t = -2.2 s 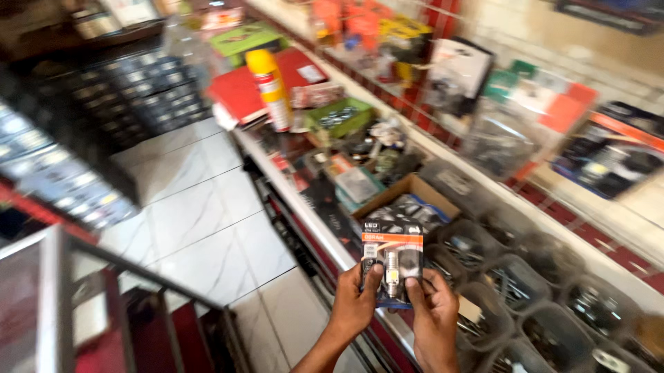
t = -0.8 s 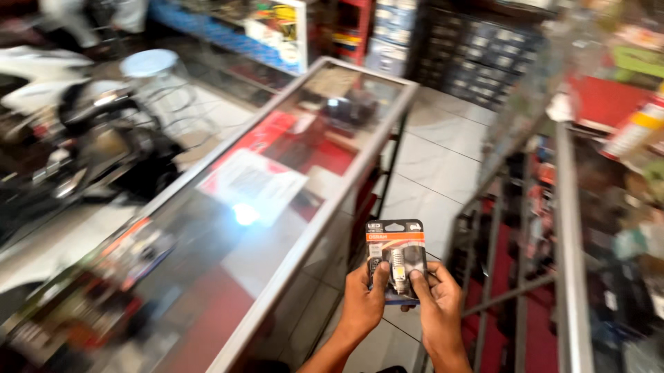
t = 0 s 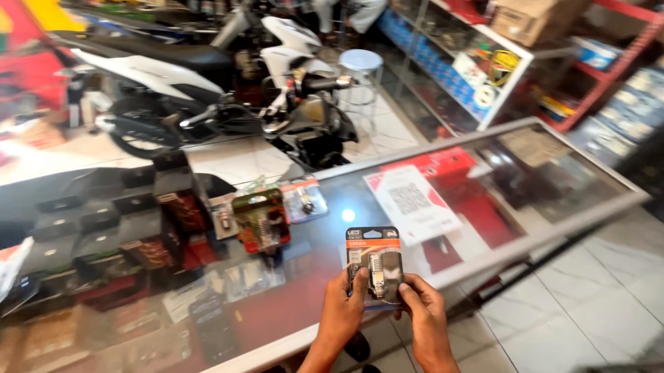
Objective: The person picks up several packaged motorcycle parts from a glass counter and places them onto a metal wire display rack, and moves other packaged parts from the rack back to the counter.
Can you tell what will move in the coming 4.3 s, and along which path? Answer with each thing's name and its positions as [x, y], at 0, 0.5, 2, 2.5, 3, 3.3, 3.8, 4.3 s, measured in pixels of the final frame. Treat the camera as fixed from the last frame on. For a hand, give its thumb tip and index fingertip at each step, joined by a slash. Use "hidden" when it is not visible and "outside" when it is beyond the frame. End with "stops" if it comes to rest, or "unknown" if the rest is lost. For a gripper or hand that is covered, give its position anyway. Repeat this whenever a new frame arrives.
Osram LED bulb blister pack: [375, 267] [323, 193] [303, 196] [303, 198] [306, 200] [306, 200] [306, 200] hidden
left hand: [367, 266]/[372, 275] [349, 224]/[322, 200] [336, 213]/[311, 192] [339, 217]/[314, 193] [362, 234]/[351, 202] [395, 269]/[391, 231] [482, 318]/[493, 281] outside
right hand: [403, 285]/[389, 280] [349, 199]/[343, 202] [326, 189]/[321, 195] [328, 192]/[326, 192] [364, 218]/[366, 202] [401, 254]/[406, 235] [494, 313]/[506, 292] outside

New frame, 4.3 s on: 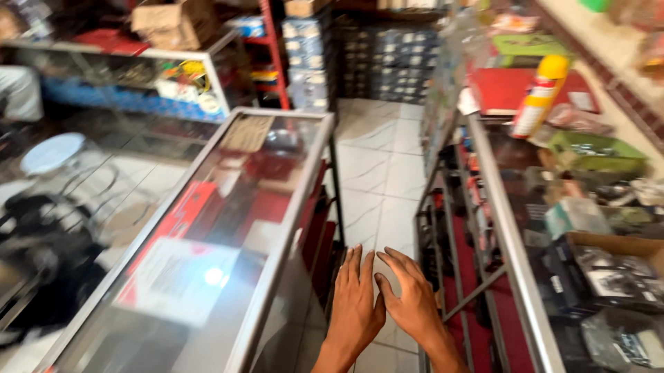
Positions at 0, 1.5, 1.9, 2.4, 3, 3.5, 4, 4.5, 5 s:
Osram LED bulb blister pack: hidden outside outside outside outside outside outside [608, 295] [459, 239]
left hand: [376, 289]/[369, 253] outside outside outside outside outside outside [593, 286]/[589, 305] [452, 237]/[458, 247]
right hand: [380, 276]/[382, 253] outside outside outside outside outside outside [619, 319]/[609, 312] [475, 248]/[468, 242]

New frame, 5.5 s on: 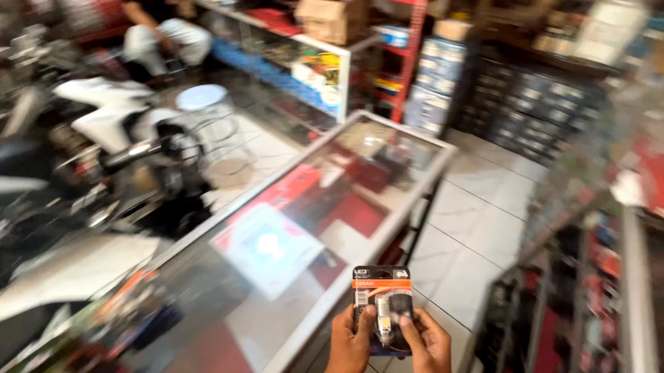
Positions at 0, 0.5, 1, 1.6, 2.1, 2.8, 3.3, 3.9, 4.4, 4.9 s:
Osram LED bulb blister pack: [382, 309] [244, 328] [133, 302] [120, 308] [122, 303] [136, 301] stops
left hand: [372, 306]/[380, 312] [215, 337]/[228, 331] [141, 354]/[89, 343] [154, 350]/[111, 341] [150, 353]/[108, 345] [235, 337]/[209, 308] [342, 338]/[328, 297] [526, 371]/[525, 326] outside unknown
right hand: [404, 318]/[395, 311] [263, 332]/[257, 336] [146, 300]/[149, 306] [124, 307]/[130, 305] [124, 313]/[138, 313] [224, 316]/[219, 298] [349, 330]/[350, 303] [573, 369]/[576, 350] outside unknown

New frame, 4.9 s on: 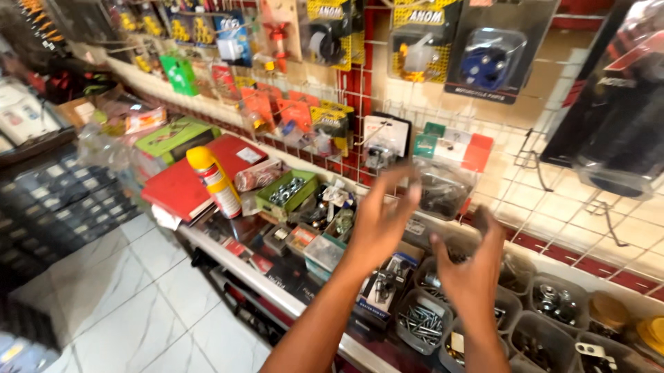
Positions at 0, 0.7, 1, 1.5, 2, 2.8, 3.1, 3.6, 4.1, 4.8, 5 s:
green-white-orange parts pack marked HP: [445, 172] [425, 178] [425, 185] [426, 193] [338, 273] outside outside hidden hidden hidden hidden
left hand: [416, 196]/[411, 175] [435, 135]/[423, 125] [442, 134]/[434, 126] [432, 146]/[431, 140] [338, 301]/[322, 255] outside outside unknown
right hand: [433, 235]/[487, 207] [417, 210]/[447, 186] [419, 220]/[448, 185] [415, 224]/[453, 194] [347, 300]/[361, 258] outside outside unknown

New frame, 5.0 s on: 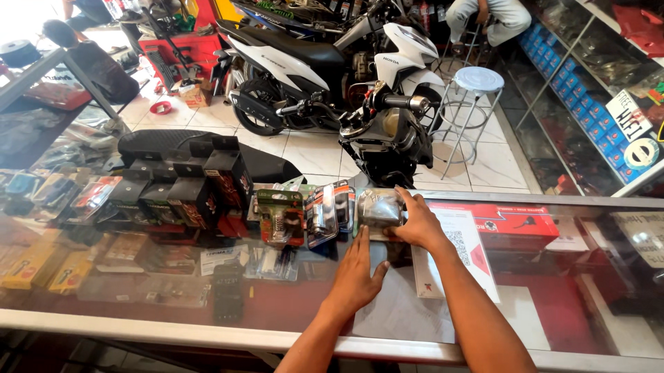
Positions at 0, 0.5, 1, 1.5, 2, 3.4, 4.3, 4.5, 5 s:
green-white-orange parts pack marked HP: [380, 210] [381, 212] [393, 225] stops
left hand: [386, 263]/[361, 227] [388, 271]/[371, 232] [416, 327]/[421, 279] outside outside unknown
right hand: [386, 237]/[399, 186] [394, 243]/[410, 194] [424, 316]/[435, 281] outside outside unknown

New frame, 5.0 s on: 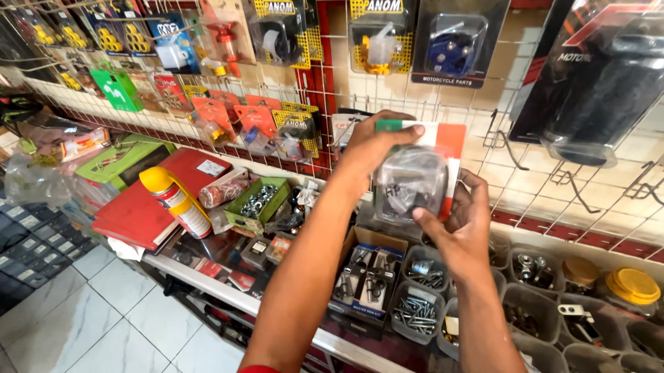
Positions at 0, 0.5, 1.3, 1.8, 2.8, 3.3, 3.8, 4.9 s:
green-white-orange parts pack marked HP: [416, 176] [410, 198] [221, 367] outside hidden hidden hidden hidden
left hand: [421, 133]/[413, 122] [378, 173]/[369, 151] outside/[206, 356] outside unknown
right hand: [416, 210]/[452, 171] [422, 234]/[450, 198] outside/[252, 309] outside unknown

